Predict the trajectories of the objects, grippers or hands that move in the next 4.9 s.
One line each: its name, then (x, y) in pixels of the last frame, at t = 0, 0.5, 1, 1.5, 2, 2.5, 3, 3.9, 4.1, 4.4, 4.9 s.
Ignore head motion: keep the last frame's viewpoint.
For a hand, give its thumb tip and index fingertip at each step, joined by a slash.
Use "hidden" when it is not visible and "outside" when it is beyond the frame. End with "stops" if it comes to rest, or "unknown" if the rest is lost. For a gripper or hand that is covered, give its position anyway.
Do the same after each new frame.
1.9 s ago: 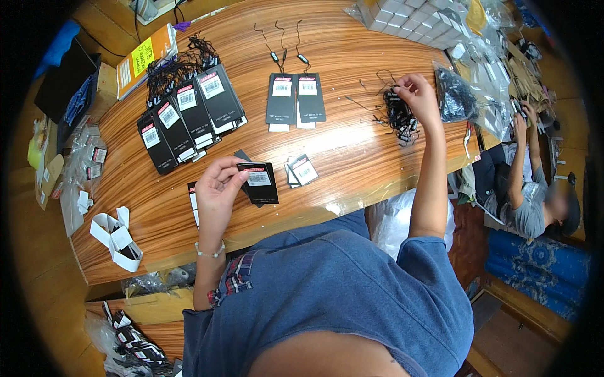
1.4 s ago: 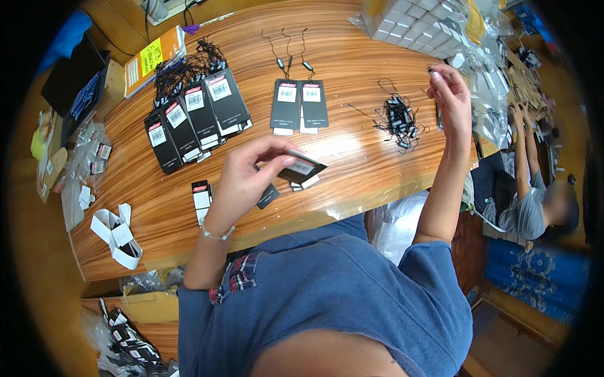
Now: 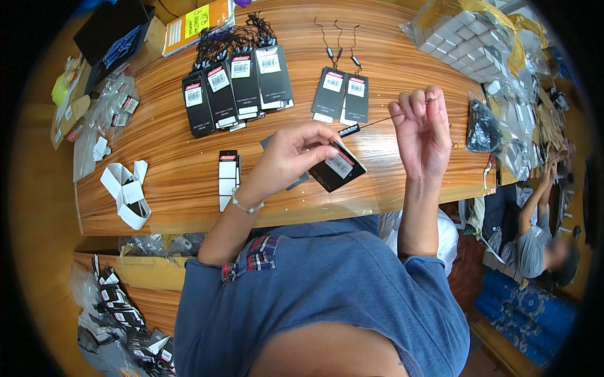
black hang tag with barcode card: (337, 167) (319, 121) (321, 119) (326, 116) (340, 106) (362, 125) (387, 150) (307, 149) (334, 146) (337, 154) (325, 142)
black string with plastic seal: (349, 130) (342, 140) (335, 150) (340, 145) (346, 140) (361, 130) (419, 136) hidden hidden hidden hidden
narrow tag with white squares: (227, 179) (227, 179) (227, 179) (227, 179) (227, 179) (227, 179) (226, 184) (306, 123) (313, 126) (311, 127) (324, 109)
left hand: (333, 150)/(337, 142) (312, 114)/(306, 99) (316, 110)/(312, 98) (324, 116)/(323, 105) (325, 122)/(334, 111) (329, 129)/(338, 119) (239, 155)/(239, 142) (303, 107)/(300, 95) (314, 111)/(316, 96) stops
right hand: (433, 104)/(432, 98) (354, 118)/(354, 103) (336, 116)/(341, 109) (340, 117)/(346, 96) (346, 111)/(347, 92) (418, 89)/(411, 86) (473, 117)/(468, 99) (331, 111)/(341, 86) (340, 109)/(352, 87) stops

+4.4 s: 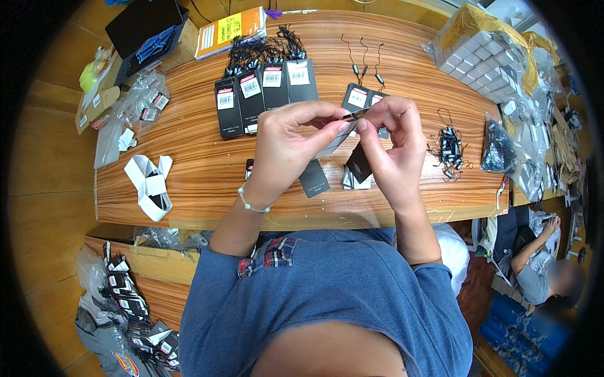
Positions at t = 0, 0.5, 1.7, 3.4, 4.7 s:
black hang tag with barcode card: (359, 164) (347, 152) hidden (349, 162) (339, 127)
black string with plastic seal: hidden hidden (375, 106) (343, 117) (334, 114)
narrow tag with white squares: (337, 138) (349, 121) (296, 87) hidden hidden
left hand: (340, 125)/(343, 112) (341, 125)/(345, 113) (337, 129)/(345, 124) (330, 126)/(334, 120) (326, 112)/(322, 108)
right hand: (361, 124)/(373, 107) (363, 120)/(374, 106) (398, 91)/(391, 85) (416, 91)/(407, 86) (410, 96)/(398, 86)

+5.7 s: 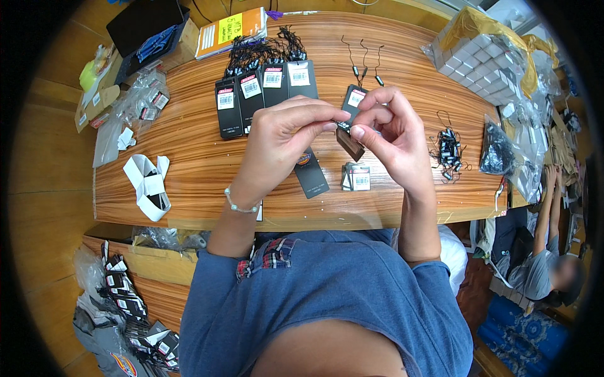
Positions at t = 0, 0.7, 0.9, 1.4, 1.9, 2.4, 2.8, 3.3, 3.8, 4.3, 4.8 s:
black hang tag with barcode card: (350, 144) (335, 165) (318, 176) (372, 130) (372, 114) (376, 119) stops
black string with plastic seal: (343, 125) (341, 154) (346, 135) (404, 91) (412, 75) (400, 75) (377, 80) stops
narrow tag with white squares: (259, 211) (259, 211) (259, 211) (259, 211) (259, 211) (259, 211) (259, 211) (202, 214) (201, 213) (255, 187) (248, 175)
left hand: (332, 126)/(344, 114) (326, 151)/(340, 142) (333, 135)/(342, 119) (368, 132)/(363, 99) (377, 104)/(381, 87) (380, 105)/(380, 88) (299, 99)/(293, 66) (203, 208)/(178, 204) (201, 205)/(197, 191) (257, 179)/(251, 164) (305, 181)/(293, 149)
right hand: (354, 129)/(360, 107) (344, 149)/(345, 132) (344, 144)/(333, 147) (404, 97)/(391, 107) (438, 47)/(432, 52) (413, 37)/(406, 44) (388, 45)/(389, 55) (395, 42)/(397, 47) (413, 115)/(408, 113) (368, 167)/(369, 160) (366, 179)/(371, 163)

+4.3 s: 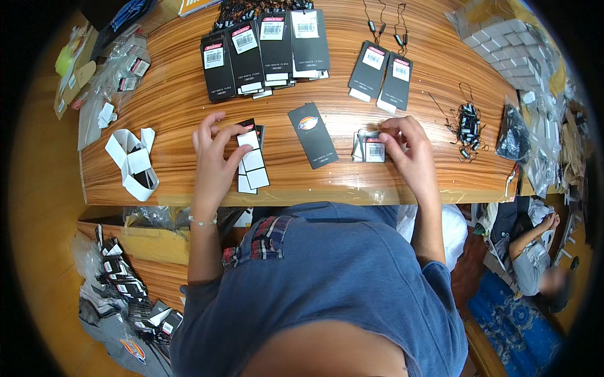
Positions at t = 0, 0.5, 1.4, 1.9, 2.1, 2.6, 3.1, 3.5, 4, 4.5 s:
narrow tag with white squares: (252, 156) (244, 143) stops
black hang tag with colorful logo: (313, 136) (314, 144) (342, 154) (320, 158) (318, 154) (319, 155) (332, 168) (332, 167) (325, 175) (303, 120)
small barcode card: (375, 149) (380, 145) (343, 144) (322, 145) (319, 142) (322, 142) (334, 160) (339, 163) (330, 167) (307, 107)
black string with plastic seal: hidden hidden hidden hidden (480, 115) (509, 106) (477, 103) (420, 116) (338, 141) (323, 141)
left hand: (253, 147)/(246, 130) (310, 148)/(297, 111) (337, 143)/(338, 117) (316, 141)/(321, 113) (313, 136)/(316, 108) (316, 136)/(320, 110) (325, 155)/(329, 139) (331, 157)/(337, 141) (324, 161)/(329, 144) (302, 107)/(300, 90)
right hand: (385, 137)/(387, 129) (380, 149)/(387, 132) (426, 119)/(428, 114) (472, 112)/(474, 109) (479, 110)/(481, 109) (521, 108)/(520, 109) (504, 117)/(501, 113) (386, 129)/(378, 120) (431, 145)/(427, 112) (376, 114)/(362, 119)

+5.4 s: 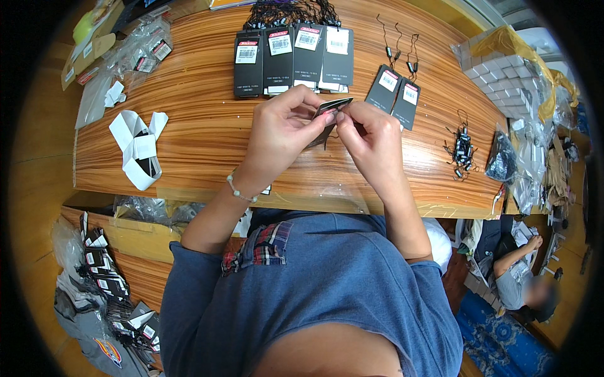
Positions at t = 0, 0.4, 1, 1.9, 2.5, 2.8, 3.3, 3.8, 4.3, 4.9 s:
narrow tag with white squares: (264, 144) (264, 144) (264, 144) (264, 144) (297, 135) (326, 134) (330, 140) (326, 151) (301, 79) (310, 76)
black hang tag with colorful logo: (326, 123) (326, 121) (334, 109) (346, 131) (323, 125) hidden hidden hidden (325, 123) (324, 123)
left hand: (330, 116)/(326, 108) (332, 118)/(327, 115) (325, 123)/(328, 115) (278, 127)/(278, 90) (292, 119)/(285, 104) (327, 117)/(322, 106) (334, 120)/(335, 103) (335, 119)/(336, 103) (326, 115)/(335, 105) (318, 106)/(337, 95)
right hand: (341, 117)/(343, 118) (340, 116)/(347, 123) (346, 110)/(345, 100) (404, 92)/(396, 87) (340, 125)/(343, 113) (347, 121)/(352, 115) (350, 121)/(359, 118) (349, 118)/(351, 110) (350, 106)/(344, 91) (356, 104)/(357, 84)

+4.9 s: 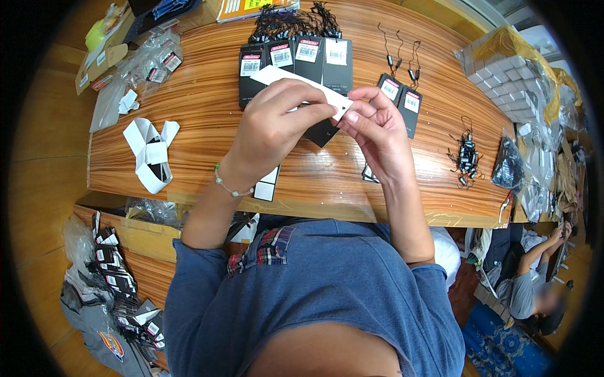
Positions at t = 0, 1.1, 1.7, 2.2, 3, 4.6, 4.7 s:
narrow tag with white squares: (304, 89) (302, 96) (344, 116) (317, 113) hidden hidden hidden
black hang tag with colorful logo: (320, 133) (328, 138) (334, 132) (319, 135) (329, 110) (338, 149) (338, 153)
small barcode card: hidden hidden hidden (325, 126) (332, 108) (341, 145) (341, 148)
black string with plastic seal: hidden hidden hidden (336, 129) (329, 117) (336, 108) (336, 108)
left hand: (313, 117)/(329, 106) (322, 123)/(332, 113) (327, 119)/(337, 112) (307, 120)/(313, 120) (327, 110)/(324, 98) (324, 112)/(334, 96) (325, 113)/(335, 96)
right hand: (350, 114)/(351, 95) (344, 120)/(344, 104) (346, 119)/(346, 109) (420, 86)/(408, 88) (368, 105)/(365, 88) (352, 115)/(360, 95) (352, 116)/(360, 95)

